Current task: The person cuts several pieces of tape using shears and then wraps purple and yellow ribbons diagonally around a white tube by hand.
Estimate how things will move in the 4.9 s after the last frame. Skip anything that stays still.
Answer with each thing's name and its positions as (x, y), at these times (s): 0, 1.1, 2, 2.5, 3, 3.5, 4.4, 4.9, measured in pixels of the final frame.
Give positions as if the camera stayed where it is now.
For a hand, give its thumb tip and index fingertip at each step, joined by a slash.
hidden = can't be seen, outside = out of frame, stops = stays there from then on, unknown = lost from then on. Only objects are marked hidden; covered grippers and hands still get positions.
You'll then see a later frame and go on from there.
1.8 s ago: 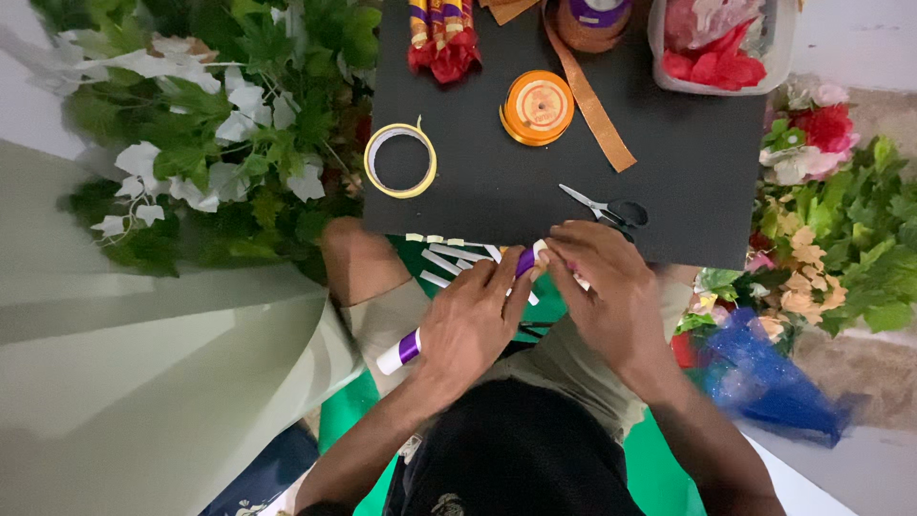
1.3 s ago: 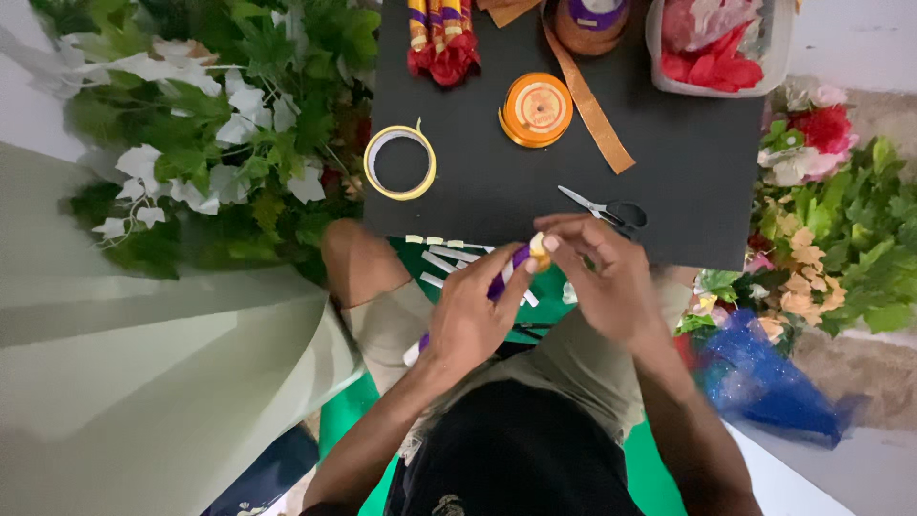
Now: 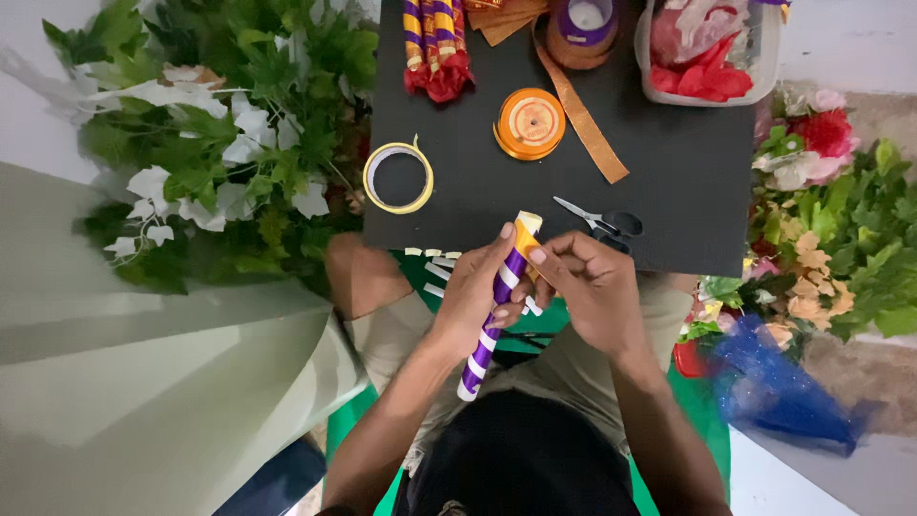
white tube with purple spiral stripes: (499, 307) (509, 312) (509, 289) (511, 292) (515, 294) (516, 282) stops
yellow satin ribbon: (527, 247) (536, 248) (535, 236) (537, 238) (542, 240) (542, 232) (540, 234) (544, 227)
left hand: (510, 227)/(526, 270) (524, 227)/(542, 279) (519, 230)/(530, 280) (523, 226)/(533, 278) (527, 221)/(537, 278) (524, 227)/(535, 279) (522, 221)/(532, 279) (531, 227)/(542, 277)
right hand: (530, 253)/(527, 267) (539, 255)/(529, 257) (542, 247)/(536, 250) (541, 245)/(541, 255) (544, 241)/(535, 248) stops

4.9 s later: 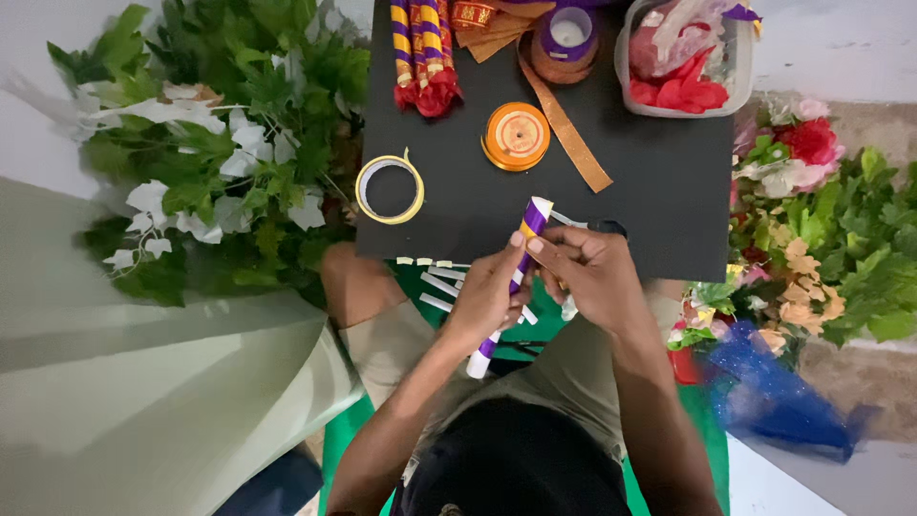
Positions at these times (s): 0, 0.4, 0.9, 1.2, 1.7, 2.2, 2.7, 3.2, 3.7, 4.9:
white tube with purple spiral stripes: (509, 288) (502, 284) (502, 289) (504, 289) (509, 279) (505, 277) (508, 281) (510, 280) (500, 269) (511, 262)
left hand: (517, 235)/(529, 284) (505, 228)/(520, 280) (502, 227)/(516, 284) (503, 227)/(512, 286) (517, 233)/(529, 283) (506, 225)/(518, 282) (506, 225)/(512, 286) (511, 229)/(531, 285) (497, 223)/(511, 277) (509, 228)/(524, 280)

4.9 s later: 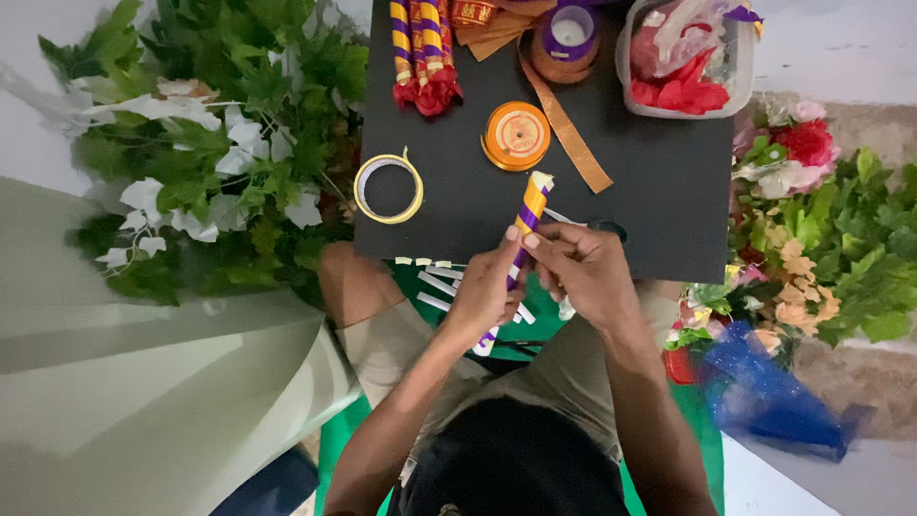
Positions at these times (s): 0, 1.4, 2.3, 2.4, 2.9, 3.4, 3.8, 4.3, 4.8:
right hand: (528, 243)/(522, 243) (528, 252)/(520, 256) (527, 250)/(519, 261) (525, 253)/(521, 264) (525, 252)/(517, 256) (525, 244)/(516, 246) (525, 251)/(521, 255) (523, 250)/(523, 248) (530, 242)/(524, 248)

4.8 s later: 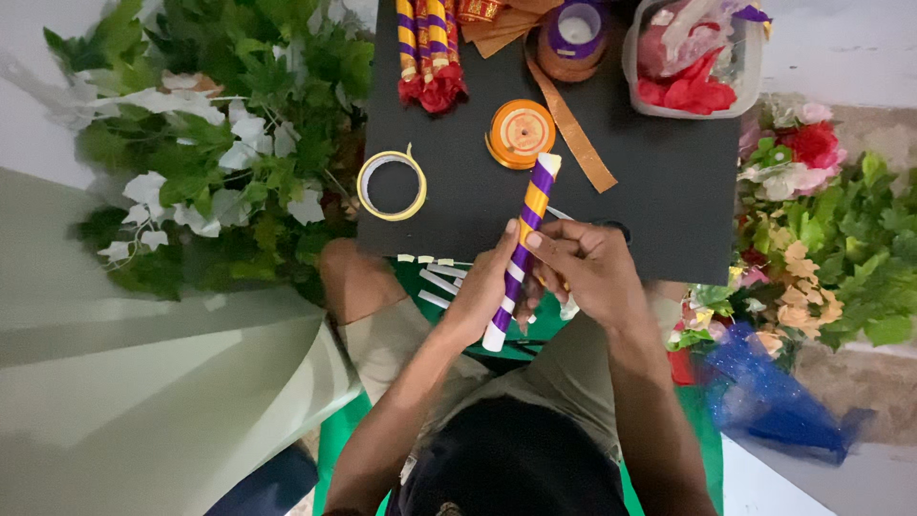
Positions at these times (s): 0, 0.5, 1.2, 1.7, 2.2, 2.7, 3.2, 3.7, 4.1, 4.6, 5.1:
left hand: (516, 221)/(536, 280) (505, 223)/(517, 284) (501, 226)/(511, 290) (519, 221)/(536, 281) (508, 222)/(518, 280) (506, 225)/(513, 283) (507, 225)/(513, 287) (516, 234)/(530, 286) (513, 229)/(525, 282) (500, 222)/(516, 281) (502, 223)/(512, 284)
right hand: (531, 239)/(524, 245) (528, 249)/(525, 252) (533, 255)/(529, 257) (534, 244)/(524, 250) (528, 241)/(518, 243) (528, 247)/(528, 257) (530, 250)/(523, 253) (531, 244)/(525, 251) (528, 242)/(523, 251) (531, 247)/(530, 253) (533, 258)/(529, 259)

